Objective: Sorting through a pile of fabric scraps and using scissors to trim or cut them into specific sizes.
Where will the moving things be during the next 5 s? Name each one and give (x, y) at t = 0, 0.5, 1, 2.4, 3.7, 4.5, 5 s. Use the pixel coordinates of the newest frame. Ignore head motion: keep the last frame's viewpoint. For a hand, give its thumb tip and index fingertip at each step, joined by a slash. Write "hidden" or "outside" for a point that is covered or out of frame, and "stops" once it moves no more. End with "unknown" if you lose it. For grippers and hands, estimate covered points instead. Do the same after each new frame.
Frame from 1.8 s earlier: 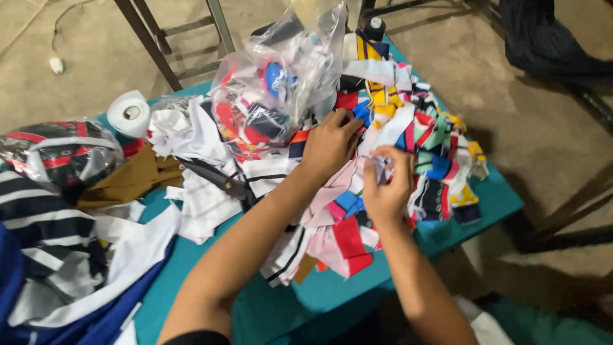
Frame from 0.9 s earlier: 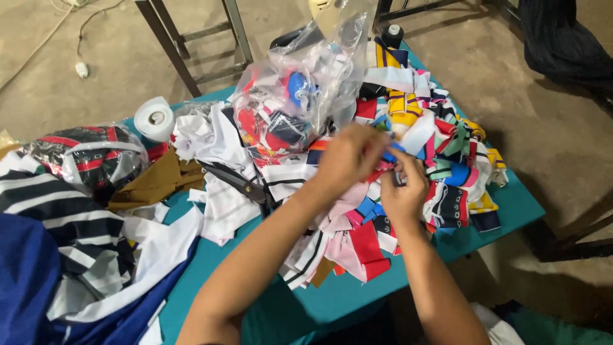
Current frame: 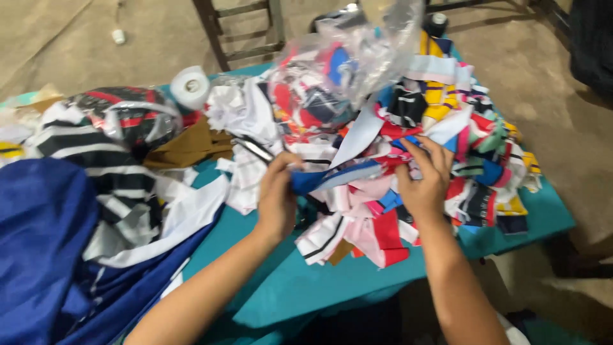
blue and white fabric strip: (330, 178) (151, 232) (257, 229) (256, 255) (272, 279) (196, 243) (208, 247)
left hand: (288, 173)/(300, 168) (127, 206)/(154, 199) (246, 206)/(247, 198) (263, 280)/(272, 270) (274, 277)/(291, 260) (147, 222)/(153, 215) (218, 273)/(208, 272)
right hand: (405, 163)/(402, 141) (387, 184)/(400, 149) (293, 224)/(299, 228) (255, 240)/(241, 230) (281, 273)/(285, 276) (302, 247)/(296, 242) (296, 232)/(295, 227)

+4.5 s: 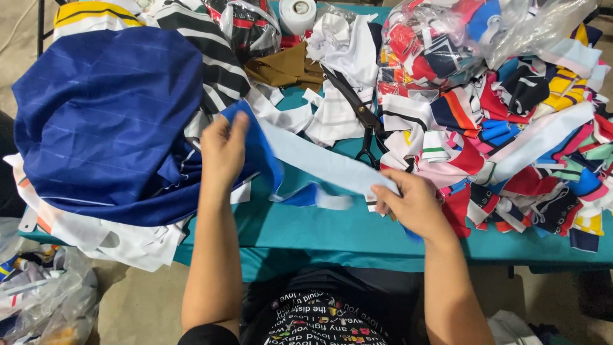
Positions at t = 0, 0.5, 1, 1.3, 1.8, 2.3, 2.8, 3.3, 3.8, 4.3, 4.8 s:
blue and white fabric strip: (283, 153) (287, 163) (301, 171) (310, 174) (310, 171) (307, 169) (312, 169) (309, 164) (308, 165) (326, 141) (315, 159)
left hand: (240, 122)/(244, 118) (290, 189)/(282, 185) (364, 216)/(368, 209) (372, 185)/(372, 180) (319, 133)/(317, 131) (324, 134)/(318, 136) (328, 132)/(318, 142) (317, 126)/(310, 125) (316, 126)/(313, 124) (327, 138)/(332, 139) (329, 127)/(329, 143)
right hand: (376, 190)/(370, 185) (371, 176)/(370, 172) (376, 172)/(380, 173) (384, 173)/(386, 174) (361, 179)/(355, 166) (334, 146)/(337, 110) (341, 131)/(330, 126) (340, 127)/(347, 120) (327, 149)/(331, 151) (361, 119)/(364, 108) (357, 131)/(353, 114)

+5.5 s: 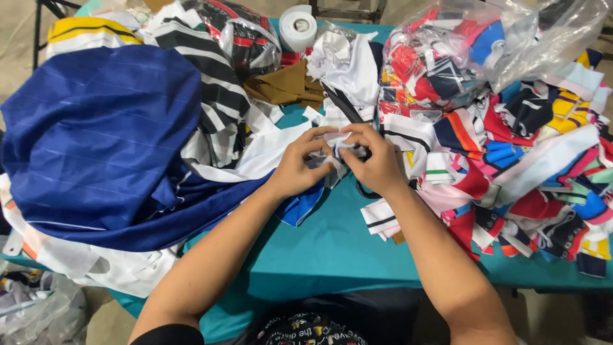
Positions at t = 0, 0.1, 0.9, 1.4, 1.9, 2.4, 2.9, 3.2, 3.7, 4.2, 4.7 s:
blue and white fabric strip: (314, 185) (314, 187) (310, 188) (306, 186) (308, 188) (318, 178) (367, 184) (414, 205) (366, 189) (363, 186) (372, 193)
left hand: (336, 162)/(333, 160) (340, 163)/(335, 160) (331, 154)/(326, 152) (331, 151)/(327, 149) (334, 152)/(322, 153) (335, 157)/(327, 169) (342, 194)/(334, 205) (293, 224)/(285, 237) (262, 177)/(264, 171) (242, 175)/(242, 163) (243, 187)/(260, 192)
right hand: (345, 149)/(343, 134) (341, 155)/(337, 137) (345, 141)/(342, 138) (336, 145)/(337, 136) (330, 158)/(333, 150) (362, 132)/(359, 137) (454, 147)/(456, 145) (558, 178)/(558, 181) (477, 190)/(473, 190) (489, 195)/(489, 193) (507, 205)/(505, 204)

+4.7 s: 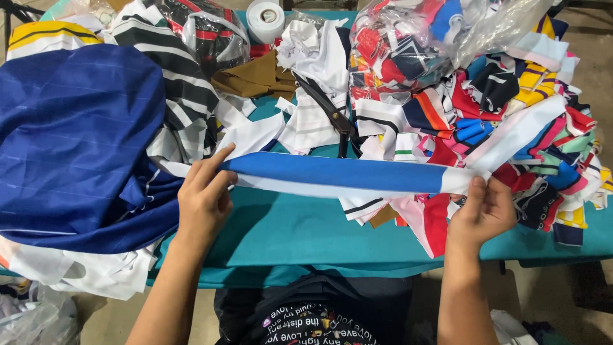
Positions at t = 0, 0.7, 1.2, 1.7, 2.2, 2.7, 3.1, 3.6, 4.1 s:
blue and white fabric strip: (345, 176) (350, 176) (345, 194) (346, 195) (353, 198) (288, 198) (278, 200) (304, 222) (282, 188)
left hand: (214, 179)/(230, 183) (219, 174)/(233, 179) (248, 204)/(240, 191) (249, 202)/(250, 187) (259, 212)/(249, 180) (249, 200)/(246, 182) (254, 197)/(249, 183) (291, 236)/(294, 231) (246, 196)/(246, 186)
right hand: (479, 179)/(478, 180) (467, 178)/(466, 182) (460, 184)/(461, 183) (453, 186)/(454, 181) (470, 183)/(472, 182) (306, 183)/(311, 175) (256, 190)/(244, 188) (304, 230)/(293, 216) (313, 177)/(308, 176)

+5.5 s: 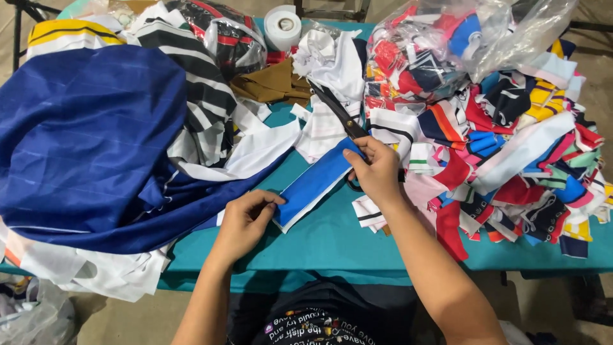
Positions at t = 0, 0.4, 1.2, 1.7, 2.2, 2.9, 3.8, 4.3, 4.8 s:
blue and white fabric strip: (318, 183) (290, 201) (321, 161) (319, 157) (321, 162) (318, 161) (317, 159) (317, 161) (318, 165)
left hand: (271, 202)/(285, 199) (279, 202)/(284, 204) (315, 163)/(317, 156) (308, 153)/(303, 141) (307, 163)/(306, 158) (303, 161)/(298, 159) (315, 158)/(313, 151) (315, 154)/(317, 147) (316, 149)/(314, 149)
right hand: (346, 152)/(348, 149) (287, 206)/(281, 198) (325, 168)/(316, 152) (321, 156)/(322, 156) (332, 157)/(324, 154) (331, 160)/(323, 157) (322, 153)/(321, 149) (323, 154)/(321, 148) (328, 156)/(317, 150)

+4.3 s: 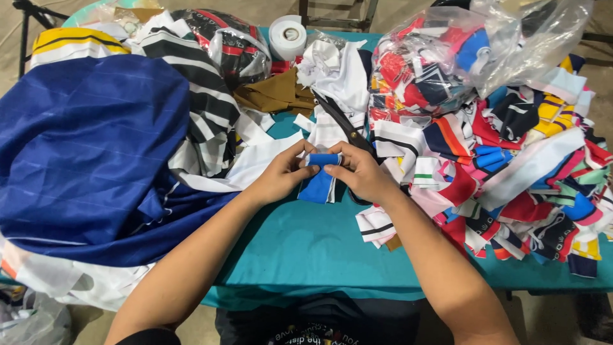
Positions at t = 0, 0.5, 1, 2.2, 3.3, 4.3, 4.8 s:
blue and white fabric strip: (320, 175) (321, 179) (317, 177) (321, 162) (462, 118) hidden hidden
left hand: (318, 168)/(320, 161) (319, 164)/(317, 163) (317, 172)/(313, 161) (315, 170)/(318, 153) (405, 141)/(395, 149) (443, 203)/(444, 194) (462, 204)/(501, 177)
right hand: (326, 169)/(324, 162) (331, 170)/(320, 164) (322, 176)/(319, 156) (328, 162)/(320, 153) (450, 134)/(472, 140) (513, 217)/(479, 204) (493, 228)/(487, 235)

